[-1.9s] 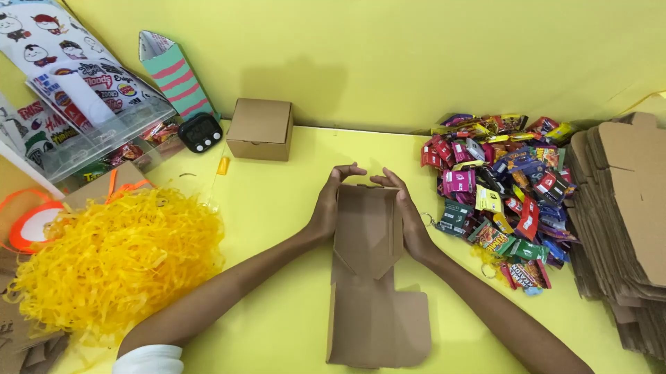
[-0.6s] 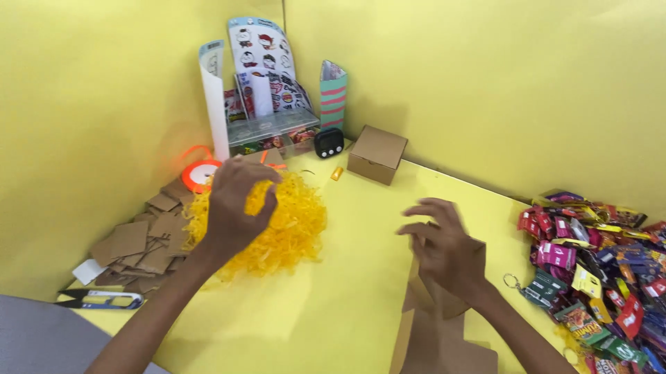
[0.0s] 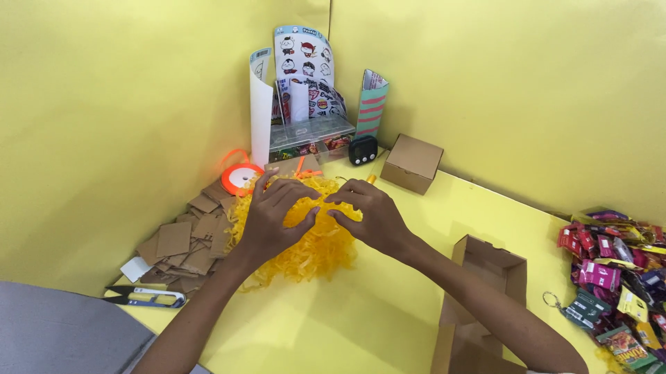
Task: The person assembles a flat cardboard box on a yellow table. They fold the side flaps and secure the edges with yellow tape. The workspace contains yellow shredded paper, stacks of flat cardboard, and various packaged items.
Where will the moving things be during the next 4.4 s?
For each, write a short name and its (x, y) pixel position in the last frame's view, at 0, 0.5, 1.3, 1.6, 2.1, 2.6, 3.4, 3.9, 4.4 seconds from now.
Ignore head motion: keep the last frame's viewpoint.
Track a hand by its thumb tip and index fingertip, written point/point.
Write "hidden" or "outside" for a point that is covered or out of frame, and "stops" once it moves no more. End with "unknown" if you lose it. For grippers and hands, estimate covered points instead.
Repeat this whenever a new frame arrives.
thin yellow paper strand: (324, 205) (323, 203) (312, 200) (317, 202) (361, 192) (464, 185) (403, 192) (451, 209) (462, 210)
crinkled yellow paper strand: hidden hidden (305, 201) (298, 198) (240, 169) (225, 164) hidden hidden hidden
left hand: (319, 208)/(318, 195) (320, 207)/(319, 196) (309, 203)/(310, 201) (295, 195)/(297, 194) (221, 163)/(227, 171) (180, 159)/(188, 160) (282, 192)/(273, 178) (446, 212)/(445, 210) (463, 214)/(459, 218)
right hand: (331, 211)/(328, 201) (328, 203)/(325, 200) (319, 204)/(312, 196) (326, 206)/(322, 206) (371, 191)/(366, 196) (470, 164)/(468, 180) (416, 189)/(410, 181) (458, 212)/(457, 206) (469, 216)/(464, 203)

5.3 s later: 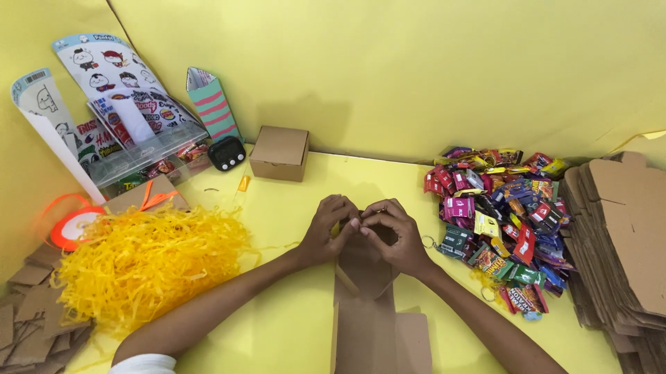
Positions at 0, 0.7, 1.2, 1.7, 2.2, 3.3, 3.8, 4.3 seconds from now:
left hand: (358, 219)/(357, 225) (349, 205)/(350, 217) (368, 230)/(375, 213) (369, 225)/(371, 223) (368, 229)/(368, 225) (366, 230)/(367, 233) (364, 234)/(366, 239) (359, 225)/(367, 235)
right hand: (361, 229)/(360, 228) (364, 242)/(365, 239) (377, 228)/(376, 233) (374, 233)/(372, 234) (368, 229)/(368, 224) (370, 225)/(367, 215) (371, 230)/(367, 217) (364, 235)/(362, 231)

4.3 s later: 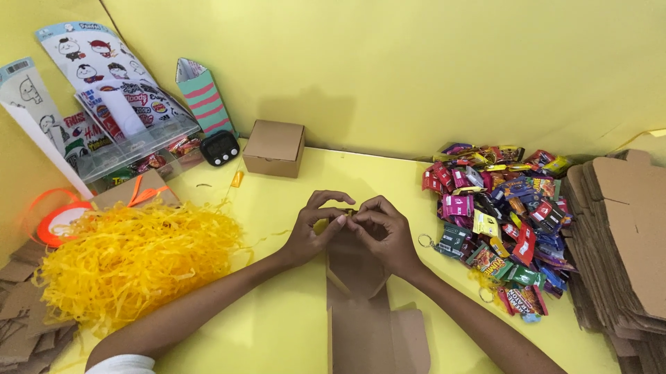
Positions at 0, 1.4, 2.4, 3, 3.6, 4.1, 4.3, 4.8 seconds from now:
left hand: (345, 217)/(353, 228) (344, 220)/(354, 220) (352, 224)/(353, 220) (351, 226)/(351, 223) (344, 213)/(340, 210) (353, 225)/(350, 207) (352, 222)/(349, 222) (344, 214)/(349, 210)

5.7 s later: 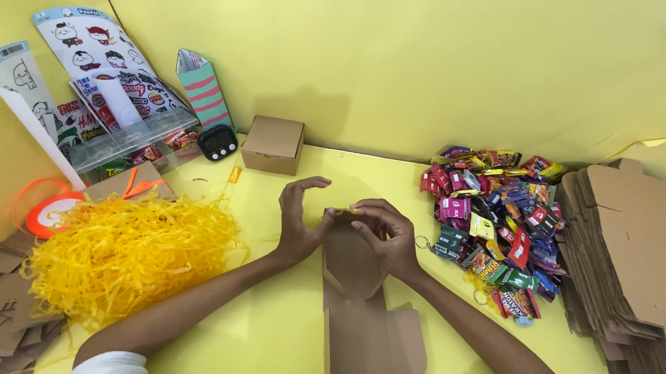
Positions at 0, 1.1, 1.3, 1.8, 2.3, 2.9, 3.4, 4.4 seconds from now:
left hand: (333, 209)/(325, 190) (348, 220)/(350, 219) (348, 218)/(355, 217) (347, 216)/(351, 205) (347, 218)/(350, 216) (350, 220)/(356, 198) (340, 214)/(349, 214) (348, 218)/(353, 227)

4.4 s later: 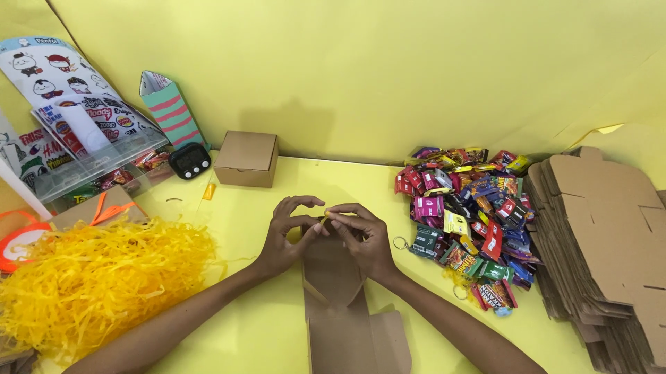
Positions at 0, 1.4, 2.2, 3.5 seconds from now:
left hand: (321, 226)/(326, 234) (301, 220)/(293, 192) (326, 231)/(326, 220) (323, 228)/(327, 233)

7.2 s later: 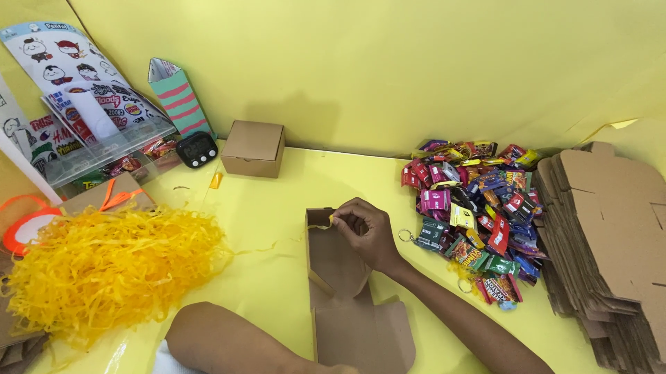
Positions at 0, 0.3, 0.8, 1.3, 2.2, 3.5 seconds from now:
thin yellow paper strand: (326, 223) (327, 222) (333, 218) (331, 217) (330, 213) (329, 209)
right hand: (335, 219)/(332, 219) (333, 219)/(332, 220) (337, 219)/(335, 217) (334, 223)/(332, 222) (333, 223)/(329, 215) (342, 217)/(330, 203)

